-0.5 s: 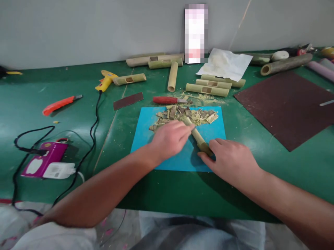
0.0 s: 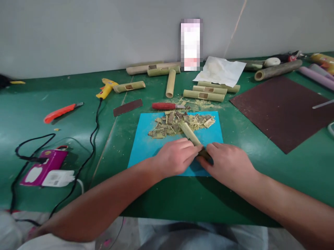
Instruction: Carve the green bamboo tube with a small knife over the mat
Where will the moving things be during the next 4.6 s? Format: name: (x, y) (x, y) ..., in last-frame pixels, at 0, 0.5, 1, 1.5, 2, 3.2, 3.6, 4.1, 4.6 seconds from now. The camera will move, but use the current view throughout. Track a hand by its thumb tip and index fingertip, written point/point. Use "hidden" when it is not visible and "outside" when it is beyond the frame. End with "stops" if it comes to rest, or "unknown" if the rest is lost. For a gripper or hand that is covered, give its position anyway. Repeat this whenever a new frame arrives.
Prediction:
small folded piece of brown sandpaper: (201, 149) (194, 140) (187, 128) (186, 127) (199, 145) (186, 126) (197, 141) hidden hidden
left hand: (195, 149)/(200, 146) (191, 141)/(196, 137) (185, 133)/(189, 128) (186, 133)/(189, 128) (192, 140)/(197, 137) (184, 129)/(187, 125) (190, 139)/(195, 134) stops

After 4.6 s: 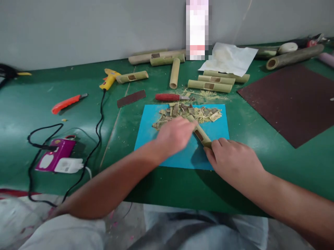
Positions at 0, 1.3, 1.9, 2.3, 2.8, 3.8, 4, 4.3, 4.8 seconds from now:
small folded piece of brown sandpaper: hidden (206, 141) (202, 136) (193, 121) (188, 119) (198, 128) (201, 135) (201, 137) (201, 138)
left hand: (194, 130)/(197, 126) (199, 138)/(204, 134) (196, 134)/(200, 129) (192, 124)/(195, 121) (188, 119)/(192, 119) (194, 132)/(195, 132) (197, 138)/(199, 138) (199, 138)/(197, 139) (199, 138)/(200, 140)
right hand: (209, 147)/(216, 154) (211, 147)/(217, 153) (210, 148)/(216, 154) (210, 148)/(215, 153) (210, 148)/(216, 154) (206, 141)/(201, 129) (206, 142)/(201, 134) (204, 141)/(201, 143) (207, 141)/(203, 144)

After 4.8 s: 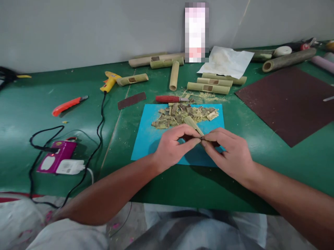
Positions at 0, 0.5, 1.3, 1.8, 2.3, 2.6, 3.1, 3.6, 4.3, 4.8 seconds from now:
green bamboo tube with rectangular slot: (198, 132) (198, 132) (198, 135) (198, 135) (199, 138) (200, 139) (199, 135) (198, 131) stops
small folded piece of brown sandpaper: (201, 138) (202, 138) (182, 126) (181, 126) (199, 134) (200, 137) (186, 127) (200, 133) (200, 135) (200, 137)
left hand: (199, 138)/(200, 140) (199, 140)/(199, 141) (190, 124)/(191, 124) (189, 123)/(191, 123) (195, 128)/(195, 130) (196, 129)/(195, 132) (192, 128)/(195, 127) (197, 133)/(198, 135) (197, 136)/(201, 133) (201, 141)/(203, 135)
right hand: (207, 141)/(203, 144) (207, 140)/(202, 144) (203, 146)/(207, 142) (204, 146)/(210, 146) (205, 148)/(210, 149) (205, 149)/(210, 148) (203, 142)/(208, 139) (205, 137)/(204, 139) stops

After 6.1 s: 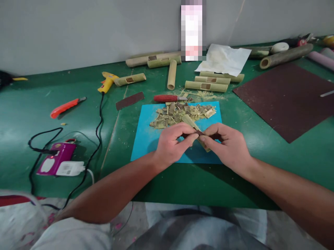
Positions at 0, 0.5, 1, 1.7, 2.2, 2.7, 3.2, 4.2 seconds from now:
green bamboo tube with rectangular slot: (196, 128) (196, 128) (196, 128) (196, 128) (196, 128) (196, 128) (196, 132) (197, 136)
small folded piece of brown sandpaper: (199, 133) (200, 135) (199, 135) (200, 136) (203, 136) (204, 138) (179, 122) (184, 134)
left hand: (196, 134)/(196, 140) (198, 135)/(196, 139) (198, 136)/(194, 141) (199, 136)/(193, 143) (195, 137)/(198, 138) (196, 140)/(202, 138) (186, 120)/(188, 118) (191, 127)/(191, 128)
right hand: (201, 137)/(206, 141) (201, 139)/(204, 141) (203, 137)/(204, 145) (200, 139)/(205, 144) (201, 141)/(199, 135) (202, 141)/(200, 138) (201, 145)/(208, 143) (202, 145)/(210, 146)

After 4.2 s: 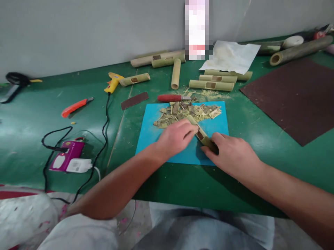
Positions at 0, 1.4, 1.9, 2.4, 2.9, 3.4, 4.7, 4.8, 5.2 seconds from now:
small folded piece of brown sandpaper: (188, 133) hidden hidden (189, 121) (183, 123) (185, 123) (187, 132) (180, 124) (183, 127)
left hand: (195, 126)/(195, 128) (196, 131)/(202, 128) (194, 128)/(198, 128) (189, 122)/(191, 121) (188, 121)/(189, 119) (190, 126)/(189, 119) (192, 126)/(193, 127) (191, 123)/(190, 126) (196, 128)/(191, 133)

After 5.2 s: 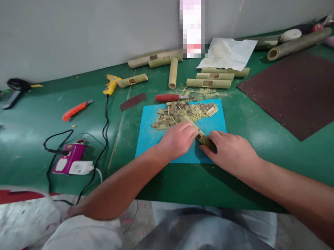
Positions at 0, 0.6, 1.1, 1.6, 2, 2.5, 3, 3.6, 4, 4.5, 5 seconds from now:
green bamboo tube with rectangular slot: (199, 135) (197, 133) (199, 135) (196, 132) (196, 132) (200, 129) (201, 131) (199, 129) stops
small folded piece of brown sandpaper: (181, 126) (187, 129) (191, 132) (179, 121) (177, 122) (183, 122) (190, 132) (186, 127) (183, 125) (183, 122) (180, 120)
left hand: (193, 126)/(190, 132) (198, 130)/(194, 136) (196, 132)/(196, 131) (184, 118)/(186, 119) (183, 118)/(185, 118) (188, 121)/(189, 118) (199, 130)/(199, 129) (195, 124)/(193, 128) (187, 119)/(188, 120) (191, 121)/(191, 123) (193, 123)/(191, 126)
right hand: (204, 144)/(212, 145) (204, 144)/(213, 145) (205, 145)/(213, 145) (204, 145)/(214, 146) (204, 145)/(214, 145) (209, 139)/(217, 141) (210, 141)/(214, 143) (208, 141)/(214, 143) (206, 143)/(214, 144) stops

